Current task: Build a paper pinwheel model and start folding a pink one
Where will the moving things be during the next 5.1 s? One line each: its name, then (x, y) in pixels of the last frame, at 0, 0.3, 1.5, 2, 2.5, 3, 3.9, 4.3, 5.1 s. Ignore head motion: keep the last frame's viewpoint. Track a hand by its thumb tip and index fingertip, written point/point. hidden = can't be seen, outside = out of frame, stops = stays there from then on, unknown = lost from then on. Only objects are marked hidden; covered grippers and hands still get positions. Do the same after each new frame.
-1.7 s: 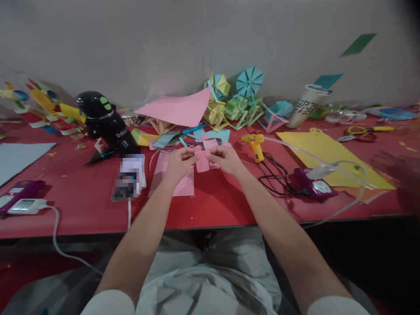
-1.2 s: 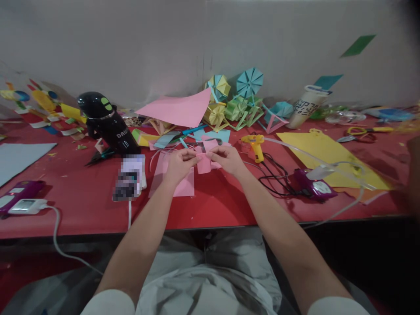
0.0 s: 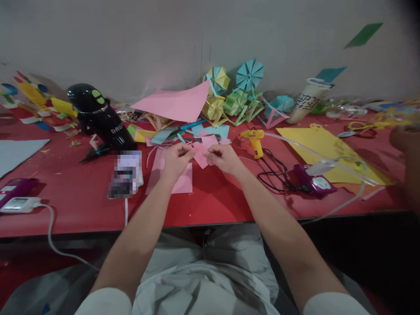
folded pink paper: (201, 156) (202, 161) (203, 157) (199, 156) (201, 156) (201, 161) (204, 166) (204, 166) (207, 163)
left hand: (199, 150)/(193, 153) (202, 152)/(197, 157) (200, 155)/(196, 157) (197, 150)/(198, 149) (201, 154)/(200, 144) (199, 160)/(199, 145) (202, 164)/(204, 156) (200, 162)/(203, 154) (200, 163)/(205, 158)
right hand: (202, 153)/(209, 161) (200, 160)/(207, 165) (203, 156)/(206, 152) (200, 164)/(197, 156) (205, 152)/(203, 153) (204, 156)/(202, 151) (211, 152)/(210, 148) (213, 150)/(213, 152) (213, 153)/(209, 154)

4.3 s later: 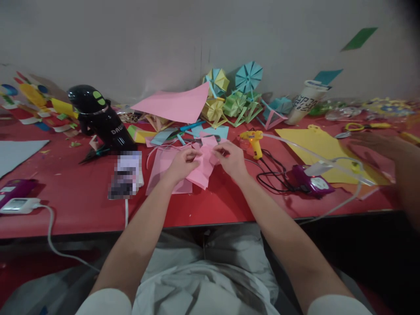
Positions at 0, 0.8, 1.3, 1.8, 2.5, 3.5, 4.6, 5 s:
folded pink paper: (203, 166) (207, 164) (205, 163) (204, 164) (202, 166) (201, 151) (206, 156) (207, 160)
left hand: (200, 163)/(203, 155) (200, 164)/(205, 159) (197, 163)/(203, 157) (200, 162)/(202, 156) (198, 156)/(199, 160) (189, 144)/(190, 146) (203, 161)/(204, 158) (202, 162)/(203, 161)
right hand: (213, 151)/(213, 153) (213, 154)/(209, 155) (209, 154)/(210, 152) (206, 157)/(207, 158) (206, 159)/(210, 163) (204, 156)/(209, 164) (207, 155)/(204, 154) (205, 156)/(203, 157)

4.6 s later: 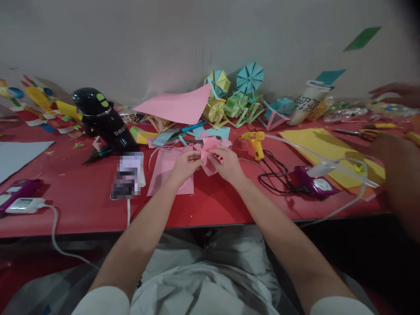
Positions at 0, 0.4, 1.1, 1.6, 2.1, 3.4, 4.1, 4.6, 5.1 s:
left hand: (204, 162)/(205, 159) (204, 162)/(205, 162) (202, 154)/(201, 157) (197, 148)/(196, 153) (199, 150)/(196, 155) (195, 149)/(191, 152) (201, 152)/(197, 154) (202, 155)/(201, 156) (206, 156)/(200, 157)

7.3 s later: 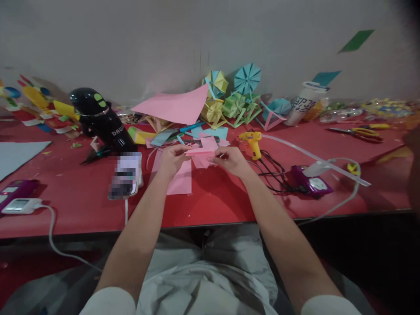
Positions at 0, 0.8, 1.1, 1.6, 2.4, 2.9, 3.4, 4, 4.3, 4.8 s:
folded pink paper: (202, 157) (203, 157) (206, 156) (204, 158) (198, 167) (203, 171) (202, 169) (203, 169) (202, 168) (199, 168)
left hand: (196, 154)/(193, 150) (196, 156)/(197, 153) (198, 157)/(198, 155) (201, 157)/(199, 151) (200, 156)/(200, 154) (207, 162)/(206, 158) (203, 161)/(206, 159) (201, 163)/(208, 158) (200, 162)/(207, 158) (199, 158)/(202, 154)
right hand: (206, 159)/(215, 163) (216, 148)/(212, 151) (212, 151)/(215, 146) (209, 156)/(211, 152) (206, 159)/(204, 161) (205, 158)/(207, 162) (206, 158)/(207, 160) (207, 157)/(209, 161) (206, 157)/(208, 158) (200, 164)/(200, 163)

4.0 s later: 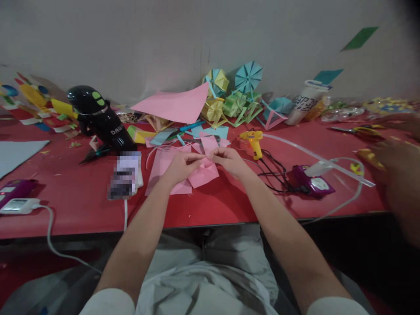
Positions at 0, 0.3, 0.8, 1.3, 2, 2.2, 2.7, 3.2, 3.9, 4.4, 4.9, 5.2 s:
folded pink paper: (203, 169) (203, 168) (199, 168) (201, 166) (202, 167) (202, 167) (203, 166) (203, 163) (204, 164) (203, 164) (201, 161) (202, 160)
left hand: (201, 162)/(208, 158) (201, 161)/(207, 158) (200, 158)/(202, 154) (198, 161)/(204, 153) (203, 159)/(204, 152) (201, 160)/(204, 154) (201, 159)/(202, 153) (199, 157)/(201, 152) (198, 160)/(200, 155) (196, 159)/(200, 156) (195, 157)/(196, 153) (195, 156)/(197, 152)
right hand: (207, 156)/(209, 160) (207, 156)/(208, 157) (201, 164)/(200, 162) (204, 158)/(203, 160) (204, 157)/(207, 158) (205, 156)/(209, 158) (205, 154)/(208, 150) (208, 153)/(206, 155) (212, 150)/(211, 155) (211, 149)/(212, 155) (207, 150)/(213, 160) (208, 150)/(212, 159)

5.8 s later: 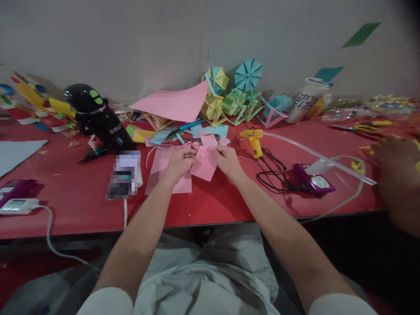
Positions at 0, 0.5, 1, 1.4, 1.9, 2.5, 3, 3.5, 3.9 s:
left hand: (198, 159)/(201, 155) (207, 158)/(202, 159) (204, 158)/(200, 161) (204, 157)/(201, 158) (203, 155)/(202, 152) (202, 155)/(196, 155) (206, 159)/(201, 159) (207, 162)/(203, 161) (208, 164)/(203, 157)
right hand: (208, 146)/(217, 159) (206, 148)/(215, 160) (208, 148)/(214, 159) (206, 151)/(208, 158) (202, 154)/(210, 161) (205, 151)/(210, 160) (204, 152)/(208, 160) (204, 153)/(206, 157) (204, 154)/(205, 158)

